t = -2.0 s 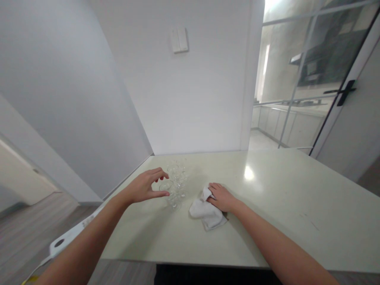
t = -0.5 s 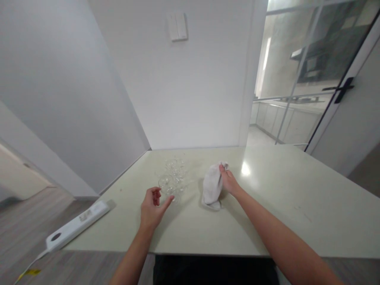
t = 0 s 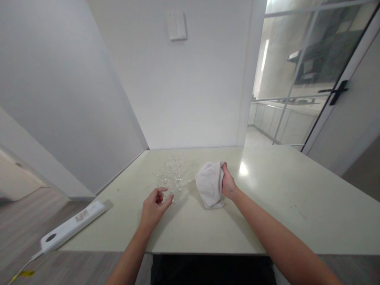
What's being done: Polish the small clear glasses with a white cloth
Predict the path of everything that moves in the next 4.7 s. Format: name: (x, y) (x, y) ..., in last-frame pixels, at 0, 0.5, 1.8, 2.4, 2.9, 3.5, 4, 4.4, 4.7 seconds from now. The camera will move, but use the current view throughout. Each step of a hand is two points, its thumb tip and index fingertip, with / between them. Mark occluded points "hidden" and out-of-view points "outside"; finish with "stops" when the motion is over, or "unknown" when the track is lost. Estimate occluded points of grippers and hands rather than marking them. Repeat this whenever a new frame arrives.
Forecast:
white cloth: (210, 184) (217, 175) (223, 175) (221, 183) (221, 183) (222, 184) (220, 186) (223, 189) (223, 183)
small clear stemmed glass: (166, 188) (197, 168) (203, 175) (209, 178) (210, 176) (210, 176) (207, 178) (208, 178) (210, 175)
left hand: (172, 197)/(166, 192) (206, 173)/(200, 176) (213, 178)/(206, 181) (211, 183)/(210, 178) (201, 174)/(203, 177) (203, 174)/(204, 177) (199, 171)/(201, 180) (204, 179)/(203, 174) (198, 172)/(199, 175)
right hand: (224, 163)/(207, 166) (231, 159)/(215, 157) (236, 157)/(218, 157) (217, 168)/(217, 166) (215, 172)/(218, 167) (216, 169)/(218, 165) (211, 181)/(213, 168) (216, 169)/(214, 170) (224, 164)/(219, 171)

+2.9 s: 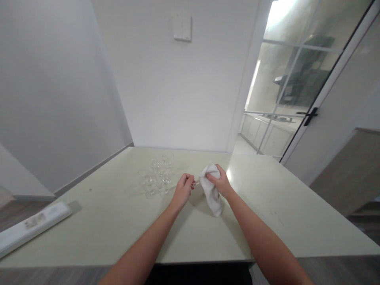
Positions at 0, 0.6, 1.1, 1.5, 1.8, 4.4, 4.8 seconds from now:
right hand: (206, 177)/(209, 171) (208, 174)/(209, 170) (202, 185)/(205, 173) (208, 174)/(205, 174) (215, 169)/(210, 176) unknown

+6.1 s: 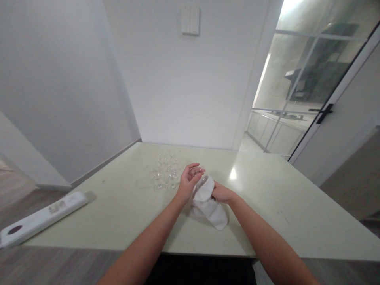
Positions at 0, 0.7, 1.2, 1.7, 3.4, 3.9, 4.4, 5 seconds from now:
white cloth: (208, 203) (207, 204) (208, 204) (212, 201) hidden (206, 184) (206, 184) (210, 183)
small clear stemmed glass: (201, 179) (200, 178) (200, 177) (205, 177) (235, 168) stops
small clear stemmed glass: hidden hidden hidden hidden hidden hidden (177, 178) (194, 181)
left hand: (202, 175)/(199, 166) (205, 177)/(200, 170) (206, 177)/(201, 168) (210, 185)/(200, 166) (244, 167)/(233, 151) (194, 172)/(192, 162) (186, 175)/(185, 168) (196, 179)/(189, 166)

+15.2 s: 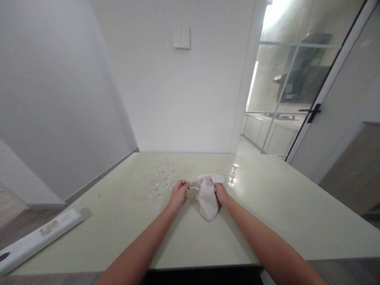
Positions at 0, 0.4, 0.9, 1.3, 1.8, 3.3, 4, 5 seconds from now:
white cloth: (208, 198) (211, 198) (212, 200) (212, 202) (212, 201) (214, 186) (206, 190) (206, 195)
small clear stemmed glass: (198, 188) (201, 194) (202, 195) (201, 196) (201, 196) (205, 196) (196, 189) (198, 188)
left hand: (190, 183)/(188, 186) (193, 186)/(192, 189) (193, 186)/(192, 189) (192, 185)/(192, 189) (192, 185)/(192, 189) (208, 205)/(206, 195) (200, 192)/(193, 180) (201, 193)/(195, 177)
right hand: (211, 181)/(207, 184) (205, 192)/(204, 187) (206, 203)/(206, 194) (206, 201)/(207, 193) (205, 197)/(206, 192) (211, 179)/(211, 177) (203, 197)/(200, 193) (201, 200)/(198, 196)

